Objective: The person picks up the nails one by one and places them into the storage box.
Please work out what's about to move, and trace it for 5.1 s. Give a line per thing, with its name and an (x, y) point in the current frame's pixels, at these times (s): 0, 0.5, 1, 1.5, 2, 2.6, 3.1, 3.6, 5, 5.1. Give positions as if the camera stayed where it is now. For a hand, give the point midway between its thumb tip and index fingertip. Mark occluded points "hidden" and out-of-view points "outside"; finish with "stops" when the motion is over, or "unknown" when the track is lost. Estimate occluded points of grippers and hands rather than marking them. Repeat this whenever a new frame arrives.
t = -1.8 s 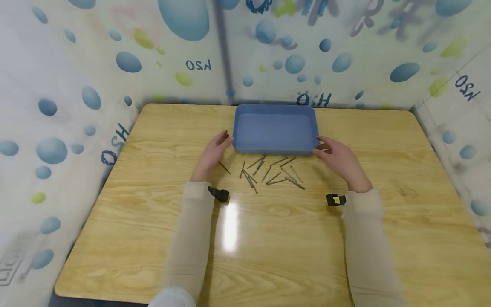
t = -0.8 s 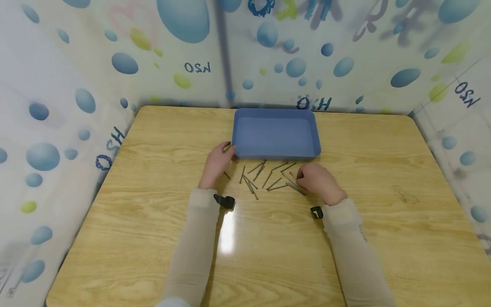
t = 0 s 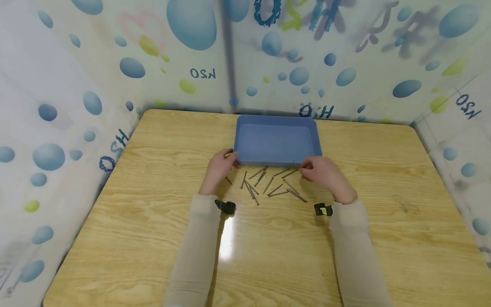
thin metal nail: (297, 168) (299, 143) (292, 142) (285, 145) (284, 148) (288, 147) stops
right hand: (296, 170) (297, 149) (293, 146) (286, 145) (286, 148) (291, 146) (293, 146) (291, 143) (280, 178) (279, 179)

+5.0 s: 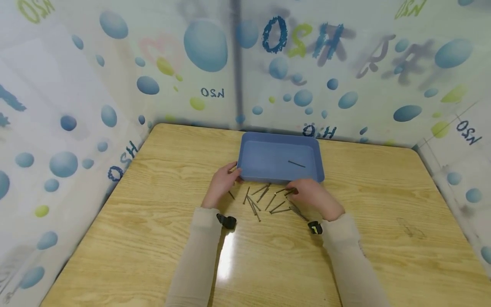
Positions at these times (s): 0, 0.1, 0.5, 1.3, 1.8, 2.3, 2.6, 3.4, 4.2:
thin metal nail: (289, 193) (289, 193) (286, 195) (287, 195) (287, 178) (278, 157) (283, 156) (284, 163) (288, 166)
right hand: (283, 193) (282, 194) (281, 199) (281, 197) (281, 174) (279, 158) (280, 157) (281, 165) (287, 175)

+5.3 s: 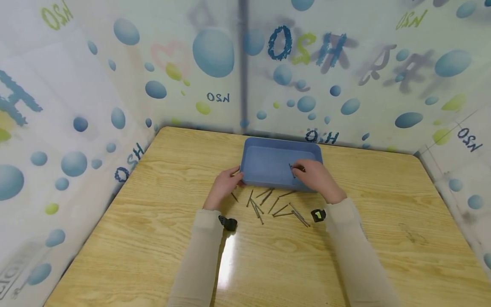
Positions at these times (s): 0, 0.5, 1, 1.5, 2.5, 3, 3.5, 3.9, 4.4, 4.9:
thin metal nail: (287, 194) (287, 194) (287, 194) (287, 194) (289, 202) (286, 200) (288, 198) (292, 184) (302, 174) (299, 177)
right hand: (288, 171) (292, 177) (290, 187) (284, 196) (285, 203) (284, 202) (281, 200) (284, 185) (296, 174) (298, 173)

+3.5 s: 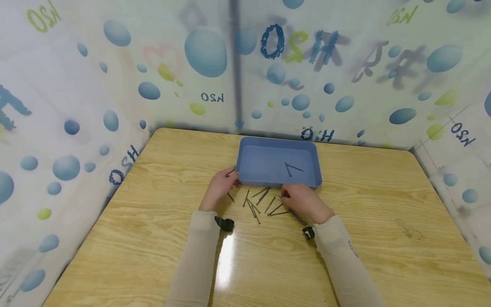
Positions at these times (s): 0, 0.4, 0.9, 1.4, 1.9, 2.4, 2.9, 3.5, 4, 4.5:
thin metal nail: (283, 197) (287, 183) (297, 173) (294, 176) (297, 166) (298, 164) (297, 163) (294, 163) hidden hidden
right hand: (276, 199) (280, 184) (291, 173) (293, 171) (296, 166) (295, 164) (293, 164) (291, 170) stops

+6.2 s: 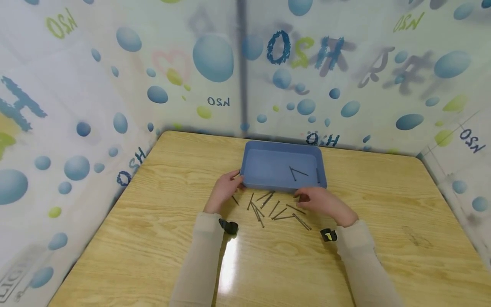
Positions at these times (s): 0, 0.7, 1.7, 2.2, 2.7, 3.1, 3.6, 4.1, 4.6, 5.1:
thin metal nail: (295, 209) (295, 209) (286, 199) (284, 185) (287, 177) (285, 171) stops
right hand: (291, 201) (283, 211) (278, 200) (277, 189) (281, 173) (284, 166) (282, 165) (283, 161) (282, 161) (285, 166)

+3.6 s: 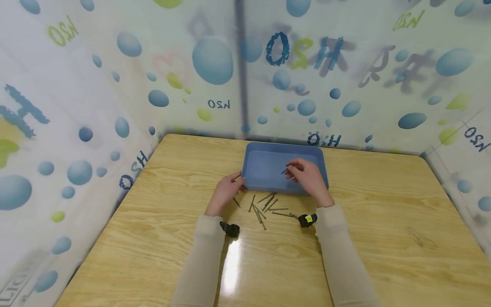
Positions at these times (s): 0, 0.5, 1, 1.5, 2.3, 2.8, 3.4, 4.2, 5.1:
right hand: (283, 166) (283, 162) (283, 162) (286, 167) (288, 173) (289, 173) (290, 173) (294, 182) (288, 193)

